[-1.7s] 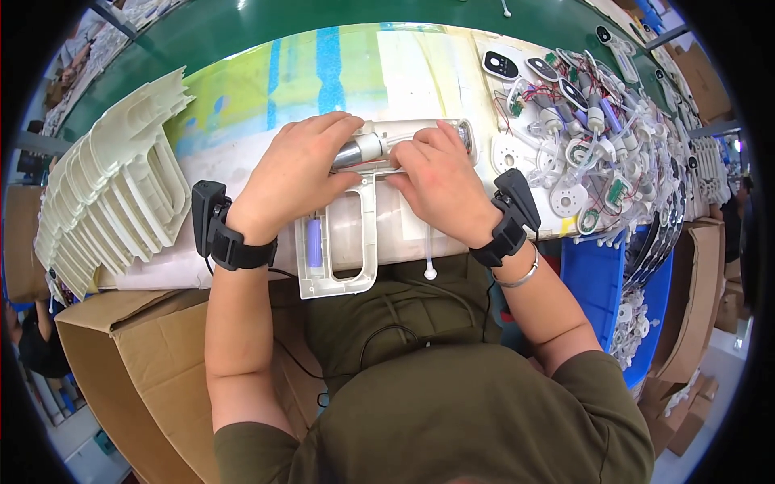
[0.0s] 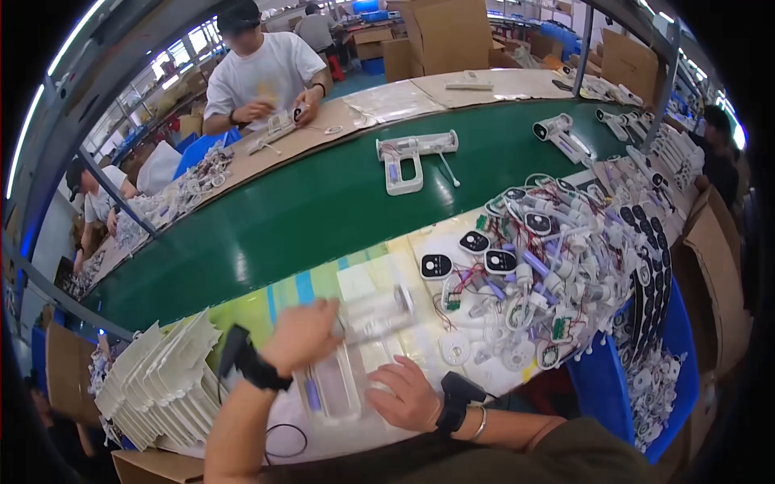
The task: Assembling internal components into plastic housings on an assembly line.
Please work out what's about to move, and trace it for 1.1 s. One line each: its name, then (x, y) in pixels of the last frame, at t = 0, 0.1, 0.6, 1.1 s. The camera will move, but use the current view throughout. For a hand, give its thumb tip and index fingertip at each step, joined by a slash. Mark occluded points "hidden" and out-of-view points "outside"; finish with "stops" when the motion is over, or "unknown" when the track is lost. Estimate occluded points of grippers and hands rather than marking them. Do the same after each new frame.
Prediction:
white plastic toy gun housing with components: (354, 327) (331, 246) (298, 206) (291, 206)
left hand: (339, 345)/(335, 316) (320, 262)/(315, 235) (297, 217)/(293, 194) (192, 282)/(173, 262)

